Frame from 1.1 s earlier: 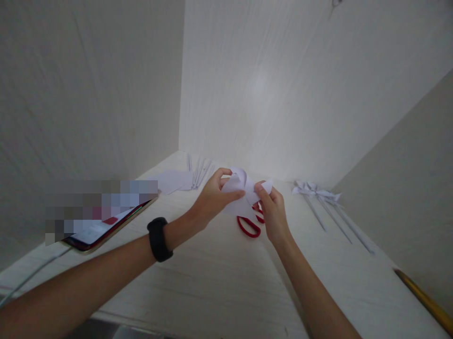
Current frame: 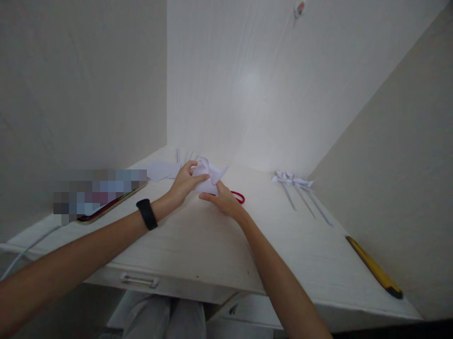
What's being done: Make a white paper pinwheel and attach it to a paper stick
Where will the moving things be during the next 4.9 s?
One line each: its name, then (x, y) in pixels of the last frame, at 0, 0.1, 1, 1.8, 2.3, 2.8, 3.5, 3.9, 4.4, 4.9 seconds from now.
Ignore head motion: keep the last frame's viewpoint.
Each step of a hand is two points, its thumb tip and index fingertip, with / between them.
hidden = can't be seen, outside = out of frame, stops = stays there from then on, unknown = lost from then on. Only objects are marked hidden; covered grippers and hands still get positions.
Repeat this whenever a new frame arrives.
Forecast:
white paper pinwheel: (209, 177) (203, 178) (233, 202) (212, 181) (212, 185) (213, 180) (215, 184) (215, 184) (216, 184) (219, 185)
left hand: (211, 175)/(204, 166) (206, 176)/(199, 168) (238, 203)/(226, 188) (217, 181)/(213, 176) (214, 187)/(211, 183) (213, 182)/(207, 181) (214, 185)/(206, 181) (214, 185)/(208, 181) (215, 187)/(210, 180) (218, 189)/(211, 179)
right hand: (200, 193)/(203, 177) (201, 197)/(204, 182) (273, 241)/(279, 214) (213, 200)/(216, 196) (203, 203)/(206, 201) (212, 195)/(213, 198) (217, 190)/(220, 195) stops

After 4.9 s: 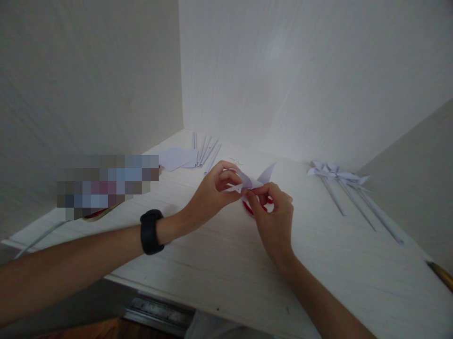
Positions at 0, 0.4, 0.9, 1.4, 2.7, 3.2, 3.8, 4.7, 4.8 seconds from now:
left hand: (250, 191)/(239, 175) (245, 186)/(236, 174) (244, 188)/(233, 178) (247, 194)/(236, 187) (255, 203)/(246, 191) (252, 200)/(243, 187) (246, 188)/(236, 185) (245, 179)/(243, 187) (242, 175)/(242, 188)
right hand: (247, 191)/(251, 200) (245, 189)/(254, 182) (244, 191)/(243, 186) (246, 193)/(246, 190) (249, 189)/(247, 188) (250, 189)/(247, 188) (246, 191)/(246, 190) (251, 189)/(249, 186) (250, 190)/(249, 187)

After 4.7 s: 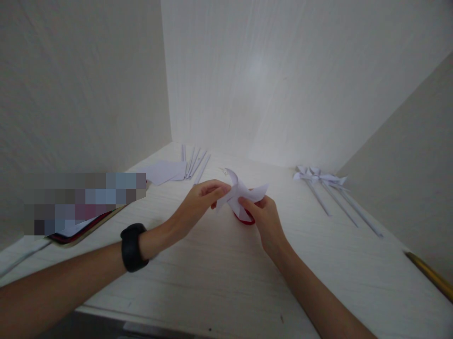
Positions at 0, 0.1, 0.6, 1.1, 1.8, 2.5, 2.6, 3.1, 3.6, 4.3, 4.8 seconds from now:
left hand: (232, 187)/(232, 195) (229, 184)/(230, 196) (238, 198)/(228, 195) (232, 198)/(227, 191) (235, 199)/(222, 189) (236, 199)/(221, 187) stops
right hand: (240, 197)/(238, 194) (239, 198)/(238, 195) (237, 199)/(235, 194) (236, 201)/(234, 193) (235, 201)/(232, 197) (234, 202)/(230, 194) (234, 203)/(230, 195) (234, 203)/(229, 197) (233, 203)/(229, 197) (232, 201)/(228, 199) (234, 202)/(234, 202)

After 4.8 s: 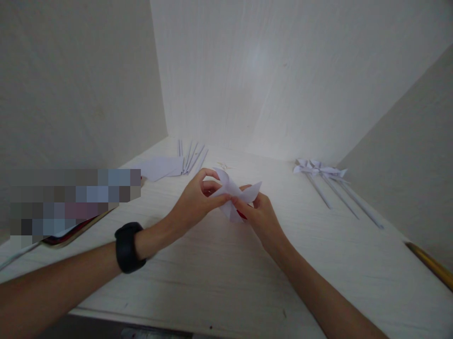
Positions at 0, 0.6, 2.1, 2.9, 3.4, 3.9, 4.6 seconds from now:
small metal pin: hidden hidden hidden (232, 190) (229, 197) stops
left hand: (233, 197)/(221, 181) (230, 195)/(222, 179) (225, 197)/(230, 192) (225, 196)/(230, 192) (223, 196)/(227, 193) stops
right hand: (231, 197)/(232, 197) (234, 196)/(234, 195) (231, 170)/(228, 171) (240, 184)/(240, 182) (231, 196)/(235, 198) (232, 197)/(237, 201) (230, 198)/(232, 201)

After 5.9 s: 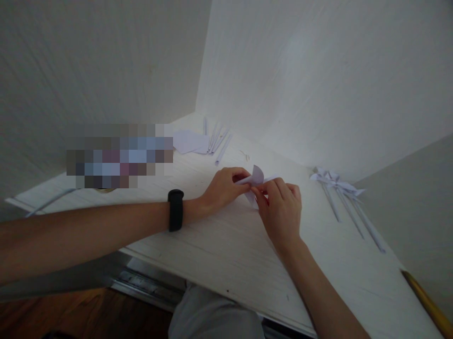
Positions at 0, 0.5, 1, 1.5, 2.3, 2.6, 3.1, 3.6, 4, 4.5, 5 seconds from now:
right hand: (255, 186)/(260, 194) (257, 187)/(258, 193) (259, 186)/(260, 193) (253, 186)/(262, 197) (262, 187)/(260, 195) (257, 187)/(261, 198) (262, 188)/(258, 196) (256, 187)/(258, 197) (258, 188)/(257, 195) (254, 186)/(258, 191) (259, 185)/(267, 179)

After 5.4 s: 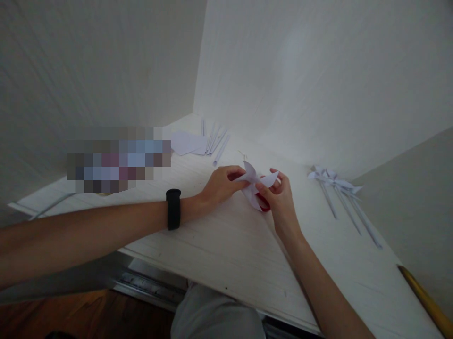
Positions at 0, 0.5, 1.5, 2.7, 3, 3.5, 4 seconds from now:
left hand: (251, 183)/(252, 181) (255, 182)/(253, 180) (255, 183)/(252, 178) (252, 184)/(247, 180) (249, 188)/(248, 181) (230, 166)/(230, 164) (224, 172)/(223, 168)
right hand: (256, 183)/(271, 171) (249, 185)/(251, 178) (249, 183)/(249, 178) (254, 191)/(247, 183) (248, 190)/(245, 184) (260, 187)/(258, 178) (264, 185)/(259, 181)

